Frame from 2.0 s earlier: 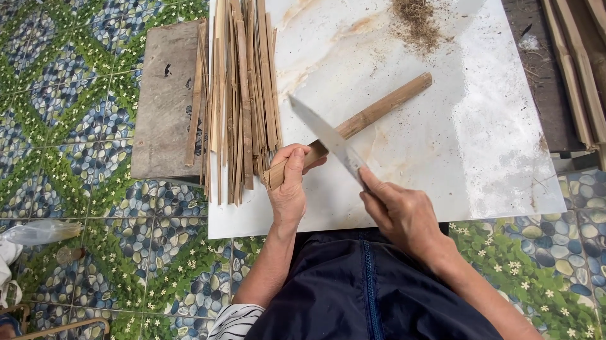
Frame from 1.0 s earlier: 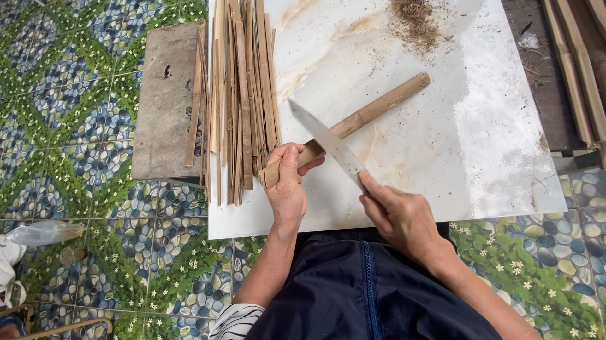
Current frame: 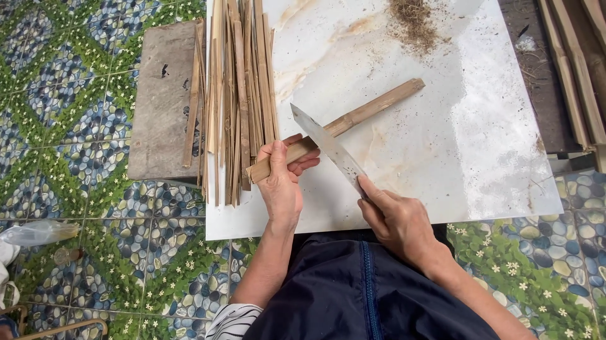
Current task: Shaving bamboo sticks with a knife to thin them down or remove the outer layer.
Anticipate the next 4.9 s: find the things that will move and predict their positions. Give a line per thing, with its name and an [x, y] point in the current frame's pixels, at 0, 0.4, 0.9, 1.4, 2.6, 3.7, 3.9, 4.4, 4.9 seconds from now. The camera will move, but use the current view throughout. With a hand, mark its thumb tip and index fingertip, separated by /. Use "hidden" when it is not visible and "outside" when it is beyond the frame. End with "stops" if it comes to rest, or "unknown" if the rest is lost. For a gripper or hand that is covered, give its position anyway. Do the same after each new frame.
flat bamboo strip: [337, 127] [336, 128] [335, 128] [334, 130] [329, 133] [322, 135] stops
large steel knife: [343, 160] [347, 152] [359, 137] [337, 156] [410, 120] [405, 122] [381, 128] [401, 117] [370, 133]
left hand: [276, 143]/[286, 148] [292, 143]/[284, 152] [295, 142]/[287, 155] [290, 145]/[281, 156] [290, 152]/[273, 160] [281, 153]/[264, 162] [279, 152]/[261, 160] [285, 158]/[265, 165] [291, 163]/[271, 170]
right hand: [364, 202]/[356, 177] [370, 193]/[364, 168] [377, 182]/[374, 157] [363, 199]/[352, 172] [422, 157]/[420, 145] [415, 160]/[414, 147] [395, 170]/[394, 154] [416, 157]/[415, 142] [396, 174]/[391, 153]

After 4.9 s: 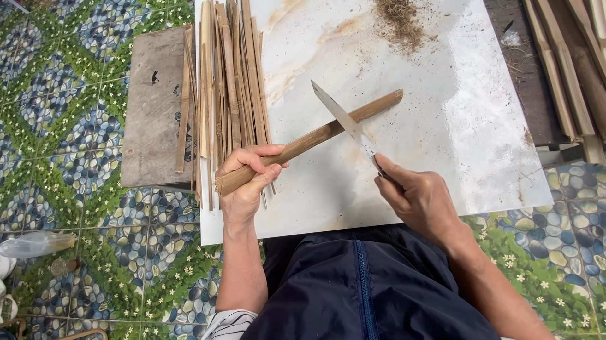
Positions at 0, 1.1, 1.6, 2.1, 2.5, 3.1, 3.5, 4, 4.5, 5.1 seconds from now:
flat bamboo strip: [310, 141] [307, 138] [307, 136] [305, 134] [303, 134] [302, 137] [303, 137] [302, 138] [302, 138] [272, 108]
large steel knife: [358, 135] [370, 127] [380, 127] [383, 126] [381, 127] [347, 146] [354, 140] [372, 130] [352, 139] [359, 73]
left hand: [280, 166]/[261, 174] [269, 155]/[247, 165] [265, 153]/[245, 163] [259, 145]/[243, 158] [248, 139]/[242, 155] [260, 143]/[243, 154] [265, 147]/[244, 157] [267, 149]/[246, 160] [264, 149]/[244, 160] [240, 24]/[252, 26]
right hand: [385, 174]/[380, 154] [381, 168]/[382, 152] [390, 166]/[390, 150] [394, 164]/[394, 152] [392, 166]/[389, 155] [367, 191]/[365, 170] [372, 181]/[370, 164] [386, 172]/[384, 153] [371, 183]/[369, 164] [374, 132]/[380, 76]

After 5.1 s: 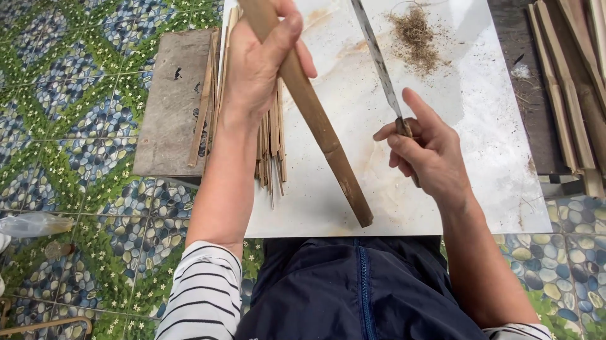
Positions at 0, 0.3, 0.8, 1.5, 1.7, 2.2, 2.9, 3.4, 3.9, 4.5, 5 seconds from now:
flat bamboo strip: [308, 104] [358, 100] [377, 141] [346, 148] [348, 149] [354, 144] [349, 145] [348, 145] [347, 143] [360, 127] [367, 116]
large steel knife: [386, 83] [392, 71] [432, 104] [354, 153] [355, 151] [365, 150] [396, 139] [361, 164] [394, 142] [403, 137] [377, 137]
left hand: [294, 25]/[300, 29] [356, 5]/[377, 23] [351, 206]/[342, 157] [288, 157]/[294, 160] [282, 153]/[295, 163] [282, 156]/[293, 170] [282, 155]/[292, 165] [286, 155]/[297, 159] [284, 156]/[295, 160] [298, 137]/[309, 145] [312, 130]/[319, 137]
right hand: [395, 139]/[405, 88] [351, 146]/[365, 111] [382, 137]/[406, 124] [380, 191]/[376, 171] [377, 191]/[373, 168] [385, 187]/[382, 169] [412, 179]/[408, 159] [382, 203]/[377, 180] [409, 184]/[408, 163] [420, 172]/[417, 158] [387, 179]/[388, 158]

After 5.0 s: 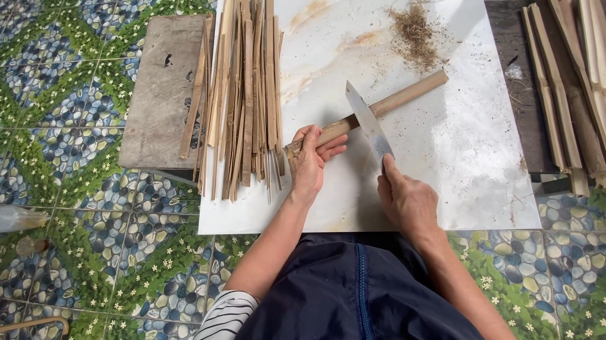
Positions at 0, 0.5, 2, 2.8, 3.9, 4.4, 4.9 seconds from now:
flat bamboo strip: [366, 114] [368, 117] [365, 121] [365, 124] [364, 127] [370, 125] [375, 123]
large steel knife: [375, 135] [367, 140] [416, 122] [383, 138] [381, 139] [419, 129] [376, 148]
left hand: [311, 125]/[317, 133] [312, 126]/[317, 132] [309, 128]/[315, 131] [313, 131]/[319, 130] [315, 141]/[318, 133] [318, 141]/[322, 133] [322, 137]/[322, 130]
right hand: [383, 177]/[385, 157] [380, 180]/[380, 159] [425, 161]/[424, 149] [399, 178]/[397, 160] [402, 183]/[401, 165] [430, 167]/[430, 157] [392, 190]/[391, 167]

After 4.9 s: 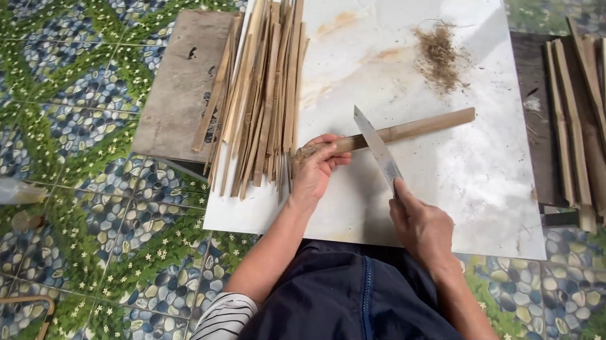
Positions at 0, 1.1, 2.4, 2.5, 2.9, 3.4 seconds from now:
large steel knife: [384, 160] [396, 148] [378, 159] [405, 152] [423, 152] [374, 163]
left hand: [333, 144]/[333, 137] [335, 151]/[330, 141] [328, 151]/[321, 143] [330, 151]/[322, 144] [332, 148]/[317, 146] [328, 146]/[314, 145]
right hand: [396, 203]/[398, 180] [407, 187]/[406, 168] [390, 205]/[391, 184] [409, 193]/[413, 175] [423, 194]/[426, 174] [383, 209]/[386, 184]

